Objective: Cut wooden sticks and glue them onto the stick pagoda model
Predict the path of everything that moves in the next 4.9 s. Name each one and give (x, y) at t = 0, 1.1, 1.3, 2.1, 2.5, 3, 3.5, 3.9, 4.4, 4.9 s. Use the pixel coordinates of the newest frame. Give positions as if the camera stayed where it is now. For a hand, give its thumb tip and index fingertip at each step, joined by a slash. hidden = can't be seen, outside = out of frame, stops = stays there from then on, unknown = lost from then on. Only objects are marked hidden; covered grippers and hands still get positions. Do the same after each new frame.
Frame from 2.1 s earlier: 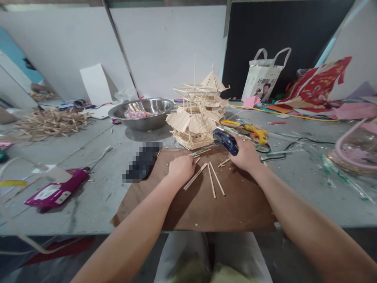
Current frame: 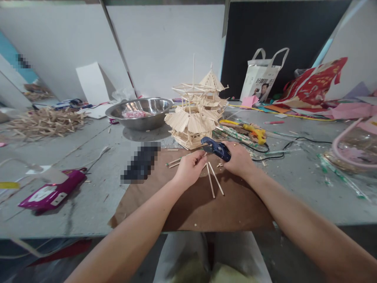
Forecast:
blue cutting pliers: (219, 149) (217, 149) (217, 149) (223, 145) (226, 143) (230, 155) (230, 142) (227, 143) (225, 146) (221, 148)
thin wooden stick: (203, 159) (202, 159) (202, 158) (203, 158) (204, 158) (208, 170) (204, 179) stops
left hand: (206, 158)/(209, 156) (206, 158)/(209, 156) (206, 158)/(209, 155) (208, 156)/(212, 153) (208, 159)/(209, 153) (207, 167)/(206, 167) (190, 161)/(190, 159) (189, 160)/(187, 160) (188, 164)/(190, 163) (201, 158)/(204, 159)
right hand: (223, 158)/(221, 143) (223, 159)/(224, 148) (223, 159)/(224, 150) (227, 155)/(226, 146) (232, 152)/(233, 136) (241, 158)/(234, 147) (237, 151)/(235, 134) (233, 153)/(230, 135) (230, 155)/(227, 139) (227, 158)/(224, 141)

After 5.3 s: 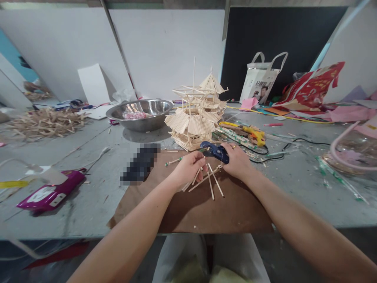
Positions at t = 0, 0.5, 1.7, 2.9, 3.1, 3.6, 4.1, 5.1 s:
blue cutting pliers: (217, 153) (216, 152) (217, 153) (225, 145) (225, 147) (222, 148) (218, 151) (218, 152)
thin wooden stick: (199, 168) (199, 169) (199, 170) (202, 167) (204, 163) (202, 165) (200, 168) (200, 168)
right hand: (224, 161)/(221, 145) (224, 161)/(221, 147) (224, 160)/(222, 152) (228, 157)/(227, 152) (230, 156)/(229, 143) (227, 158)/(224, 143) (226, 159)/(222, 145) (226, 160)/(224, 151)

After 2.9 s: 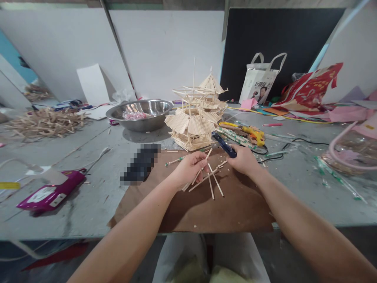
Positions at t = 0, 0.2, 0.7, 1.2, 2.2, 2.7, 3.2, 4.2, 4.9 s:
blue cutting pliers: (225, 145) (224, 147) (221, 148) (218, 151) (217, 152) (217, 152) (219, 153) (217, 152) (223, 152)
thin wooden stick: (202, 167) (204, 163) (202, 165) (200, 168) (200, 168) (201, 168) (201, 164) (200, 167) (201, 154)
left hand: (209, 162)/(209, 162) (208, 160)/(208, 160) (207, 159)/(208, 159) (208, 159)/(207, 160) (208, 159)/(207, 160) (208, 160)/(207, 160) (207, 159)/(207, 159) (208, 160)/(209, 160) (204, 155)/(205, 154)
right hand: (228, 157)/(226, 152) (230, 156)/(229, 143) (227, 158)/(224, 143) (225, 159)/(222, 145) (226, 160)/(224, 151) (224, 161)/(224, 155) (225, 162)/(224, 159) (223, 160)/(223, 151) (223, 161)/(227, 150)

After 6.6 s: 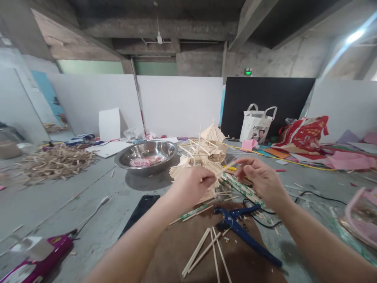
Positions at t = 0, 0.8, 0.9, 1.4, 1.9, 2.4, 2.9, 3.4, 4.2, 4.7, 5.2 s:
yellow hot glue gun: hidden (258, 182) (259, 183) (263, 168) (253, 157) (247, 158) (245, 158) (243, 158) (244, 158) (254, 165) (257, 181)
thin wooden stick: (223, 171) (191, 144) (191, 144) (192, 145) (203, 156) (206, 156) (204, 158) (204, 159) (205, 162) (191, 150) (193, 144)
left hand: (214, 179)/(213, 187) (192, 149)/(191, 152) (193, 149)/(191, 152) (193, 150)/(195, 152) (200, 163)/(203, 167) (201, 165)/(203, 169) (200, 166)/(201, 170) (200, 167)/(201, 171) (200, 169)/(201, 173) (193, 154)/(190, 159) (196, 147)/(193, 149)
right hand: (245, 166)/(238, 164) (259, 188)/(265, 194) (260, 190)/(265, 195) (263, 171)/(265, 178) (248, 160)/(242, 160) (242, 160)/(239, 167) (239, 161)/(237, 167) (238, 161)/(237, 169) (238, 160)/(238, 168) (251, 161)/(254, 167) (255, 174)/(264, 182)

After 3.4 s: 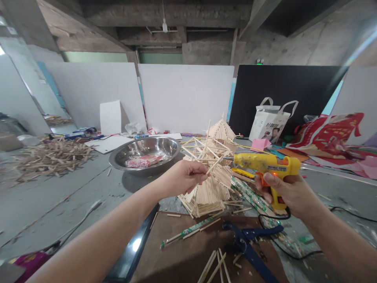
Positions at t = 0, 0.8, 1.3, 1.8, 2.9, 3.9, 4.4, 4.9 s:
yellow hot glue gun: (272, 170) (271, 170) (274, 172) (273, 190) hidden hidden hidden hidden
thin wooden stick: (213, 166) (214, 170) (196, 154) (200, 144) (203, 147) stops
left hand: (208, 178)/(209, 182) (208, 181)/(209, 184) (199, 159)/(194, 165) (203, 149)/(198, 151) (207, 147)/(203, 149) stops
right hand: (264, 175)/(261, 184) (263, 173)/(261, 182) (270, 167)/(272, 174) (272, 182)/(283, 193) (209, 142)/(207, 141) (208, 143)/(206, 144) stops

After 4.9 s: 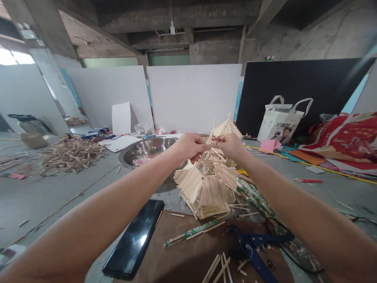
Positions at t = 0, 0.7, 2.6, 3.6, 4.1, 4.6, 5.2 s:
yellow hot glue gun: hidden hidden (294, 161) (241, 160) (241, 160) (295, 163) (294, 202)
thin wooden stick: (207, 146) (208, 146) (200, 142) (201, 142) (202, 142) (201, 141) (205, 145)
left hand: (213, 147)/(207, 151) (213, 146)/(205, 151) (203, 148)/(197, 153) (203, 148)/(198, 154) (204, 148)/(198, 153) (205, 147)/(196, 151) (210, 147)/(198, 149)
right hand: (212, 143)/(210, 144) (214, 143)/(213, 143) (287, 183)/(272, 170) (237, 174)/(241, 180) (238, 173)/(242, 178) (294, 167)/(290, 178) (290, 185)/(299, 194)

